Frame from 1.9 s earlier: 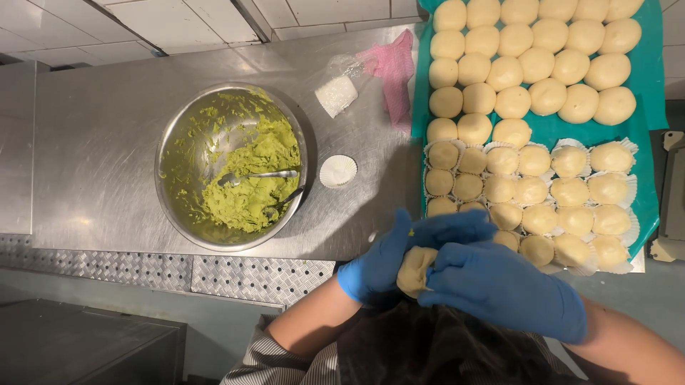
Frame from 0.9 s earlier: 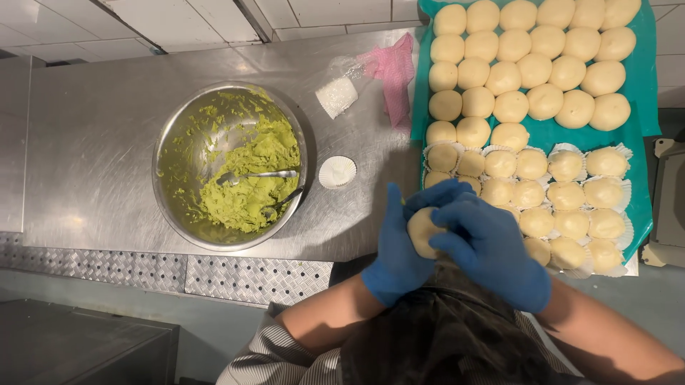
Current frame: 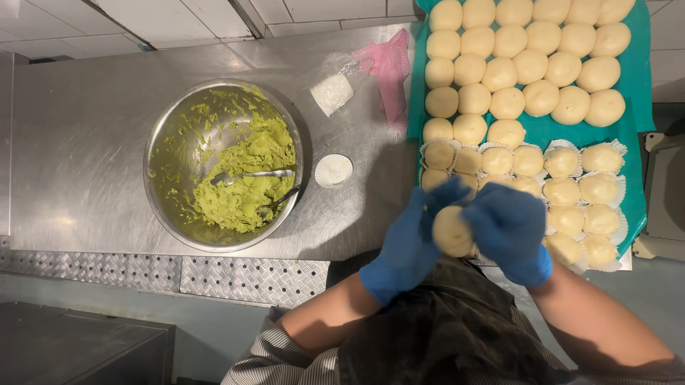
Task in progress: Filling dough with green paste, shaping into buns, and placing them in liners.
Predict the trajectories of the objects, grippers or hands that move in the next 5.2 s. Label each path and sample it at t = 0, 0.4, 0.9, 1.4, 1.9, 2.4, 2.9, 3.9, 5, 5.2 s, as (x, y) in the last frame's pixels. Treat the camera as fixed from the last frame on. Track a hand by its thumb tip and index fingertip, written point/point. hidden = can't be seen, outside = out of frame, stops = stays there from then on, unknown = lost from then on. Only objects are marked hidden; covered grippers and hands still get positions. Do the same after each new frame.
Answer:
filled dough bun: (453, 230) (452, 226) (434, 238) (447, 223) (537, 218) (510, 213) (465, 207) (465, 194) outside outside
white paper liner: hidden hidden hidden hidden hidden (350, 165) (430, 199) (447, 187) outside outside
small stack of white paper liners: (333, 170) (333, 170) (333, 170) (333, 170) (338, 168) (345, 178) stops
left hand: (416, 189)/(448, 178) (440, 204)/(445, 172) (433, 214)/(472, 205) (436, 238)/(453, 186) (345, 183)/(345, 179) (356, 174)/(347, 180) (440, 209)/(391, 150) (423, 192)/(432, 180) (482, 170)/(476, 151) (511, 155)/(514, 132)
right hand: (463, 212)/(474, 223) (462, 196)/(475, 221) (425, 255)/(435, 236) (425, 258)/(442, 217) (541, 214)/(536, 194) (527, 202)/(504, 185) (453, 204)/(460, 195) (465, 192)/(475, 159) outside outside

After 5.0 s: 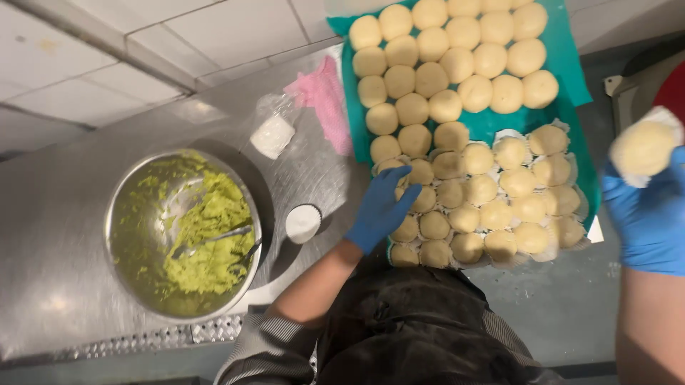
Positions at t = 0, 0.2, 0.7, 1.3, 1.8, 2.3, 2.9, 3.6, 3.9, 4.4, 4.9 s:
filled dough bun: (644, 148) outside (535, 100) (520, 105) (529, 122) stops
pale dough ball: (451, 136) (451, 136) (451, 136) (451, 136) (442, 131) (447, 146) (356, 239) (347, 246) (351, 243) (368, 240) (362, 251)
white paper liner: (648, 150) outside (529, 105) (514, 106) (529, 123) stops
dough bun in paper liner: (448, 165) (448, 165) (448, 165) (448, 165) (448, 165) (439, 161) (400, 129) (432, 131) (443, 162) (439, 168) (434, 176)
left hand: (417, 189)/(410, 169) (448, 161)/(444, 138) (474, 157)/(478, 125) (391, 209)/(386, 184) (374, 223)/(368, 203) (359, 252)/(358, 228) (345, 233)/(339, 231) (331, 245)/(334, 232) (333, 242)/(339, 229) (372, 258)/(364, 213) (357, 256)/(353, 226)
right hand: (675, 151)/(652, 124) outside (545, 103)/(544, 92) (531, 101)/(536, 89) (445, 127)/(454, 123) (439, 151)/(456, 136) (401, 173)/(401, 156) (433, 133)/(448, 114) (442, 159)/(441, 142) (409, 198)/(400, 167) (380, 272)/(386, 210)

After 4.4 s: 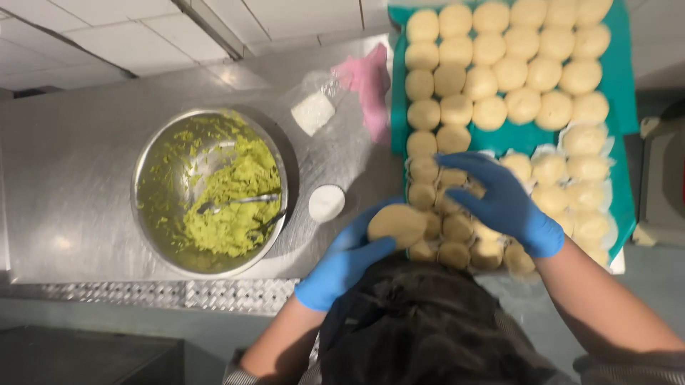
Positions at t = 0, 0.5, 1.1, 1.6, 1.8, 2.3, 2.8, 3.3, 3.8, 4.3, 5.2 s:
pale dough ball: (397, 226) (389, 238) (409, 251) (406, 261) (402, 257) (410, 265) (399, 265) (393, 269) (369, 275) (258, 327) (169, 281)
metal spoon: (244, 200) (244, 200) (244, 200) (244, 200) (244, 200) (244, 200) (244, 200) (244, 200) (244, 200) (244, 200) (208, 199)
left hand: (399, 243)/(397, 199) (390, 235)/(390, 207) (402, 250)/(393, 226) (397, 249)/(393, 232) (398, 244)/(398, 224) (404, 259)/(393, 231) (391, 245)/(390, 231) (393, 252)/(394, 243) (379, 257)/(372, 237) (242, 329)/(289, 232) (173, 279)/(195, 266)
right hand: (443, 194)/(440, 162) (407, 257)/(427, 196) (422, 231)/(425, 220) (426, 250)/(427, 219) (419, 246)/(416, 231) (428, 237)/(423, 229) (414, 248)/(415, 228) (398, 262)/(407, 233) (396, 256)/(396, 244) (318, 287)/(315, 286) (210, 189)/(206, 188)

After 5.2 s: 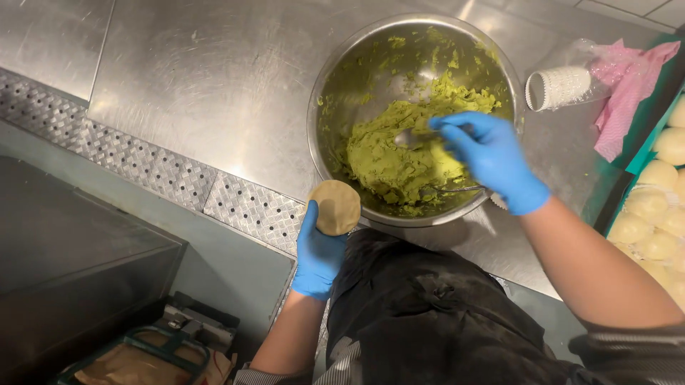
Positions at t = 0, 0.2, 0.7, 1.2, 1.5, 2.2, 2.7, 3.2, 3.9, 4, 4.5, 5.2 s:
pale dough ball: (334, 207) (336, 203) (337, 202) (335, 204) (337, 202) (336, 199) (340, 200) (380, 186) (384, 187) (375, 186) (350, 197) (345, 197)
metal spoon: (426, 136) (425, 135) (432, 157) (450, 142) (459, 147) (459, 158) (460, 155) (423, 203) (423, 220) (425, 208) (446, 163) (428, 164)
left hand: (309, 199)/(326, 193) (306, 192)/(327, 187) (304, 191)/(328, 185) (303, 193)/(332, 184) (303, 189)/(333, 182) (304, 187)/(333, 178) (309, 192)/(336, 179) (402, 212)/(380, 159) (398, 207)/(384, 163) (387, 196)/(373, 163) (350, 198)/(339, 180) (318, 190)/(335, 177)
right hand: (443, 128)/(434, 123) (443, 128)/(441, 138) (436, 154)/(452, 167) (476, 113)/(465, 135) (499, 128)/(480, 144) (485, 139)/(466, 154) (494, 157)/(484, 169) (470, 230)/(447, 216) (445, 254)/(432, 239) (479, 245)/(452, 231) (460, 153)/(454, 168) (442, 172)/(448, 179)

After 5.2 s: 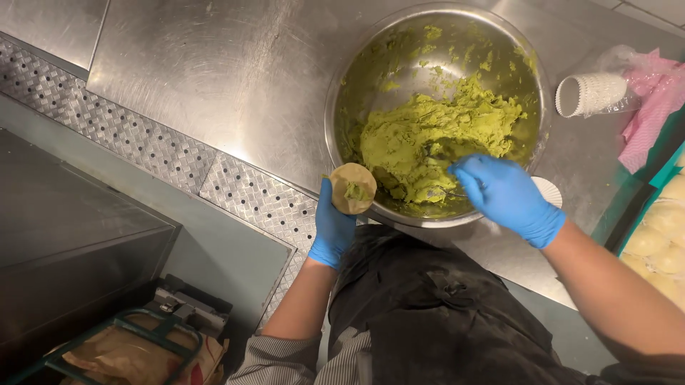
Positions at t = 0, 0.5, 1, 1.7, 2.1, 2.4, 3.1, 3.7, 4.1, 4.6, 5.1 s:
pale dough ball: (352, 188) (354, 189) (357, 187) (355, 185) (383, 181) (422, 181) (410, 187) (444, 212) (434, 210) (435, 213) (420, 197)
metal spoon: (445, 160) (462, 138) (496, 123) (485, 132) (494, 154) (454, 209) (506, 164) stops
left hand: (325, 180)/(342, 167) (326, 180)/(351, 170) (327, 177)/(353, 168) (323, 175)/(352, 165) (353, 167)/(380, 158) (414, 170)/(422, 154) (400, 184)/(409, 164) (440, 239)/(456, 180) (433, 225)/(445, 181) (433, 228)/(451, 189) (406, 196)/(415, 177)
right hand: (459, 169)/(464, 177) (483, 139)/(478, 138) (520, 104)/(510, 120) (500, 115)/(487, 129) (550, 149)/(527, 160) (477, 251)/(462, 226) (552, 151)/(609, 116) (467, 241)/(454, 193) (453, 233)/(451, 189) (459, 228)/(452, 204) (474, 146)/(492, 133)

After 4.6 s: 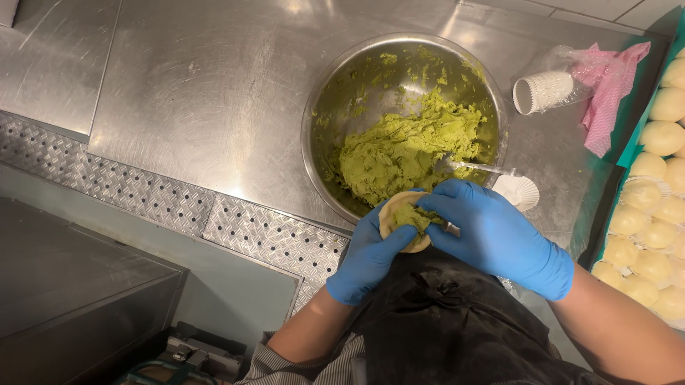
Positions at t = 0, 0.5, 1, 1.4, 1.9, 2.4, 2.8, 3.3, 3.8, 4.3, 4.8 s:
pale dough ball: (410, 221) (400, 208) (477, 239) (595, 286) outside outside outside outside outside outside outside
left hand: (409, 235)/(421, 197) (386, 210)/(394, 191) (474, 244)/(489, 217) (613, 305)/(628, 267) outside outside outside outside outside outside outside
right hand: (435, 232)/(424, 210) (439, 153)/(453, 140) (523, 256)/(508, 242) (632, 295)/(623, 257) outside outside outside outside outside outside outside

